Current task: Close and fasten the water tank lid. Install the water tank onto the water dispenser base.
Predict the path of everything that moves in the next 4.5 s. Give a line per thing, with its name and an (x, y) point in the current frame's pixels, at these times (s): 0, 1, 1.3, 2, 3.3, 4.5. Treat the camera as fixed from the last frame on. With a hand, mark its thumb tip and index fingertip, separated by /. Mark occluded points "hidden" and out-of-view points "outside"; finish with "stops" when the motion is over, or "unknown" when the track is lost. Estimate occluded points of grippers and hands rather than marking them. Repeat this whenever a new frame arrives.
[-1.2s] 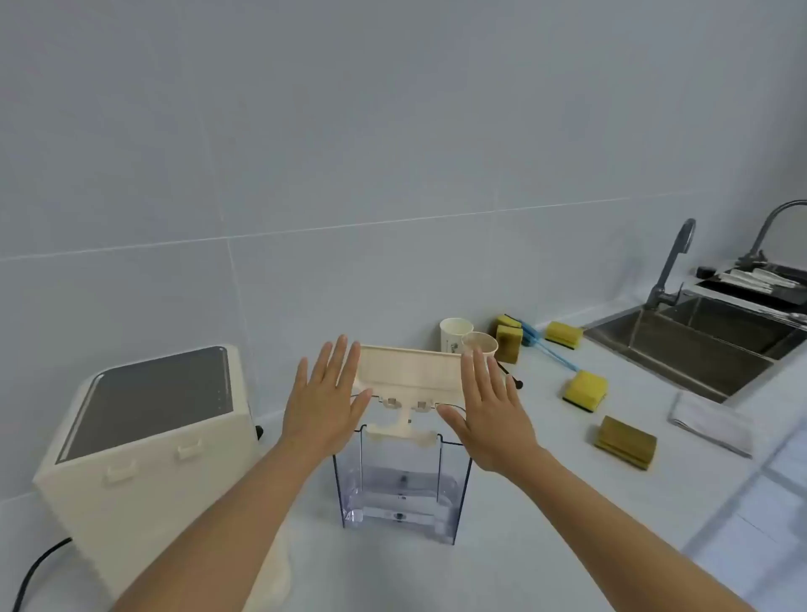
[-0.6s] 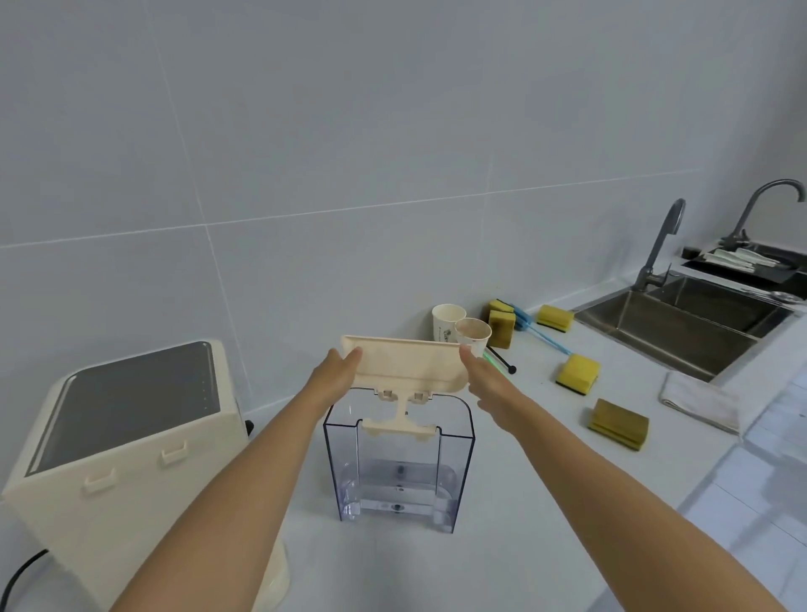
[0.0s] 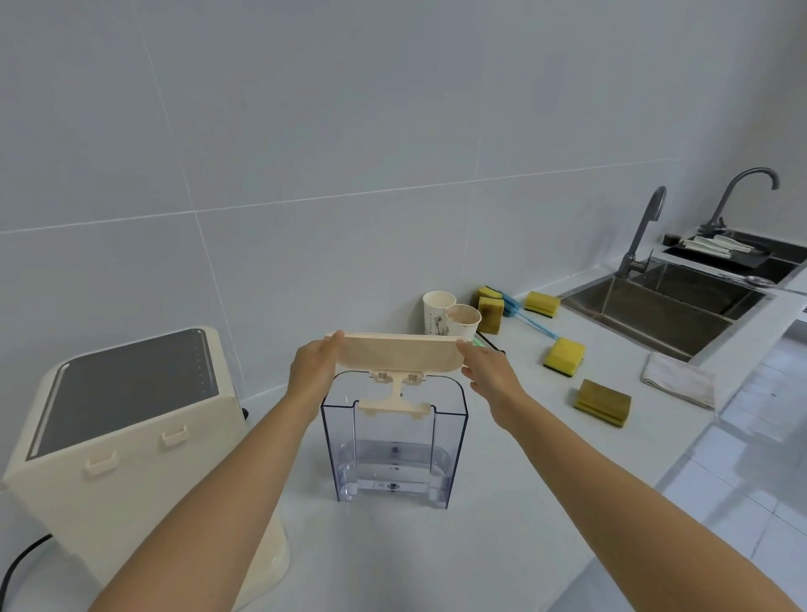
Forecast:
clear water tank with cream hinged lid: (395, 432) (395, 443) (396, 440) (394, 449) (391, 472) (391, 447)
left hand: (339, 331)/(344, 347) (317, 400)/(327, 395) (340, 418)/(312, 423) (385, 392)/(329, 401) (429, 438)/(369, 395) (362, 437)/(324, 371)
right hand: (459, 342)/(459, 343) (467, 403)/(459, 396) (462, 378)/(479, 377) (432, 402)/(451, 409) (361, 377)/(353, 377) (416, 417)/(423, 373)

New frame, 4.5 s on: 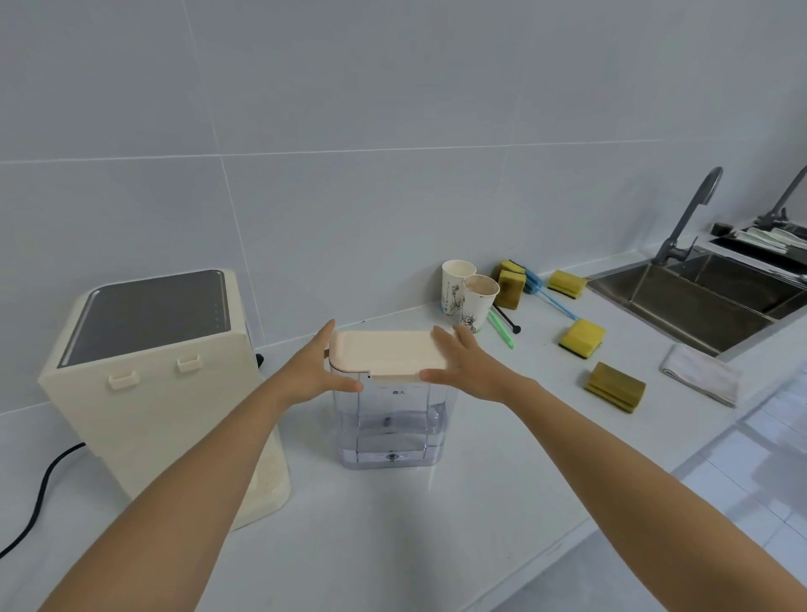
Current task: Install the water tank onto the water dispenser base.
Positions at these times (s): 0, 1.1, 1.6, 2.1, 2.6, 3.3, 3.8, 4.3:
clear water tank with cream hinged lid: (391, 400) (385, 401) (314, 394) (182, 405) (166, 410) (172, 427) (175, 431) (177, 433)
left hand: (363, 387)/(334, 322) (354, 413)/(330, 361) (267, 422)/(246, 372) (123, 439)/(96, 380) (101, 444)/(88, 393) (109, 465)/(104, 404) (114, 470)/(105, 411) (118, 466)/(101, 412)
right hand: (417, 374)/(429, 334) (413, 408)/(432, 358) (347, 398)/(359, 347) (221, 404)/(249, 359) (202, 409)/(230, 351) (205, 432)/(234, 372) (209, 437)/(234, 377) (210, 439)/(240, 377)

